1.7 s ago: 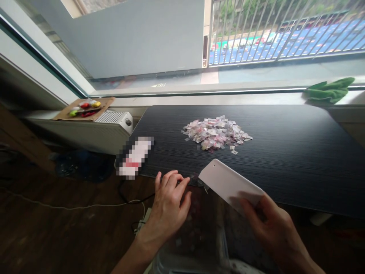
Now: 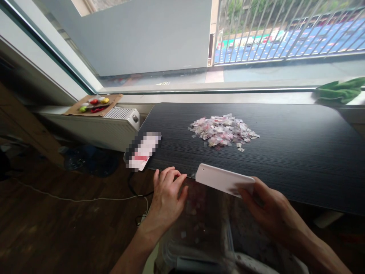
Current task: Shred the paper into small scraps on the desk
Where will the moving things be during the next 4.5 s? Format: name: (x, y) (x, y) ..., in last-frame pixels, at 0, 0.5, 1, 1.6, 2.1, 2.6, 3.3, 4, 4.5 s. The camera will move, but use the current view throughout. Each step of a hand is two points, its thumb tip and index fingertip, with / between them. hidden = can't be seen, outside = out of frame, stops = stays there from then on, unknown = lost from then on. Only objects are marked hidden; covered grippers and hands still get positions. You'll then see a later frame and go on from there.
white plastic scraper: (224, 180) (231, 172) (290, 151) (275, 141) (288, 152) (278, 166) (307, 156) (267, 135) (258, 145)
left hand: (183, 185)/(187, 178) (181, 178)/(186, 172) (200, 181)/(207, 175) (202, 183)/(210, 175) (216, 181)/(225, 175) (235, 188)/(245, 180) (234, 203)/(246, 194) (207, 183)/(217, 173) (207, 183)/(216, 173)
right hand: (241, 189)/(239, 192) (245, 182)/(238, 177) (305, 164)/(299, 155) (294, 151)/(284, 148) (304, 158)/(300, 158) (295, 170)/(294, 171) (330, 162)/(321, 163) (278, 141)/(277, 141) (271, 149)/(270, 149)

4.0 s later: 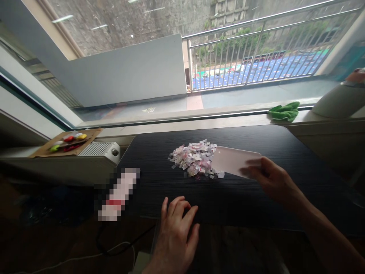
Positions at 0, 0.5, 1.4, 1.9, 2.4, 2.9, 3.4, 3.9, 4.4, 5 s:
white plastic scraper: (236, 162) (231, 172) (233, 181) (223, 177) (223, 189) (221, 200) (221, 206) (213, 212) (206, 211) (211, 181)
left hand: (189, 224)/(199, 209) (189, 223)/(198, 209) (188, 223)/(195, 209) (188, 224)/(193, 209) (187, 222)/(193, 208) (185, 220)/(191, 207) (174, 228)/(181, 212) (172, 229)/(179, 213) (170, 228)/(177, 214) (167, 231)/(174, 215)
right hand: (245, 168)/(246, 166) (242, 176)/(242, 174) (243, 188)/(241, 186) (233, 186)/(233, 183) (236, 196)/(235, 195) (232, 209)/(231, 208) (231, 216)/(229, 214) (225, 221)/(223, 220) (222, 218)/(218, 218) (222, 191)/(220, 185)

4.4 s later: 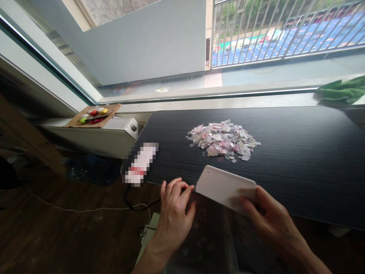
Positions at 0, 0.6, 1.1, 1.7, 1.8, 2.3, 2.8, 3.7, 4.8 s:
white plastic scraper: (226, 189) (234, 162) (245, 171) (233, 183) (231, 184) (239, 182) (226, 184) (227, 164) (226, 184)
right hand: (243, 197)/(239, 197) (246, 173)/(244, 167) (255, 179)/(255, 180) (247, 189)/(245, 191) (247, 190)/(244, 191) (253, 189)/(250, 188) (239, 190)/(235, 187) (242, 175)/(233, 168) (242, 189)/(230, 183)

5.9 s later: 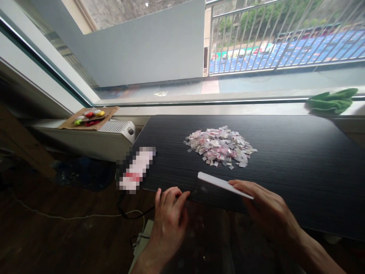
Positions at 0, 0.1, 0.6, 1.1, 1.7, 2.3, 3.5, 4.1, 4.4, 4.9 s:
white plastic scraper: (224, 186) (228, 188) (247, 187) (246, 183) (239, 177) (246, 186) (229, 183) (222, 189) (223, 195) (244, 170)
right hand: (245, 193)/(234, 188) (249, 196)/(236, 189) (263, 202)/(254, 191) (263, 197)/(254, 188) (252, 187)/(247, 180) (258, 193)/(258, 191) (242, 191)/(239, 187) (237, 193)/(238, 197) (240, 201)/(240, 204) (259, 178)/(256, 173)

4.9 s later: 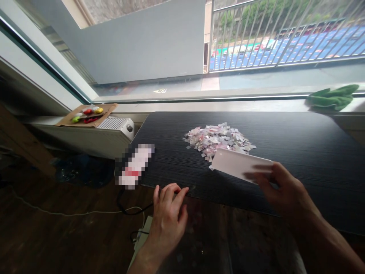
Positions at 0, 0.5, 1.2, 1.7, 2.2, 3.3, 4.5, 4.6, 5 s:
white plastic scraper: (242, 167) (245, 162) (256, 166) (272, 173) (268, 176) (288, 179) (234, 188) (238, 186) (278, 180)
right hand: (257, 174)/(255, 169) (256, 170)/(254, 165) (271, 174)/(270, 169) (287, 179)/(284, 178) (285, 184)/(282, 180) (305, 185)/(302, 183) (251, 195)/(249, 193) (252, 195)/(249, 193) (289, 191)/(288, 187)

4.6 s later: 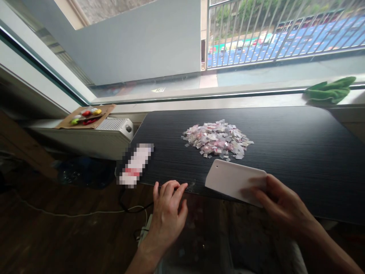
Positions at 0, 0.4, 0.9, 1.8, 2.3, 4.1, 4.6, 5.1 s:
white plastic scraper: (236, 181) (274, 173) (263, 160) (274, 186) (274, 151) (264, 159) (248, 164) (261, 197)
left hand: (179, 199)/(187, 185) (178, 195)/(185, 184) (188, 172)/(192, 168) (191, 175)/(193, 170) stops
right hand: (249, 189)/(247, 188) (285, 183)/(284, 180) (278, 165)/(280, 164) (292, 186)/(295, 187) (288, 157)/(291, 156) (276, 168)/(277, 168) (260, 170)/(261, 170) (265, 214)/(268, 208)

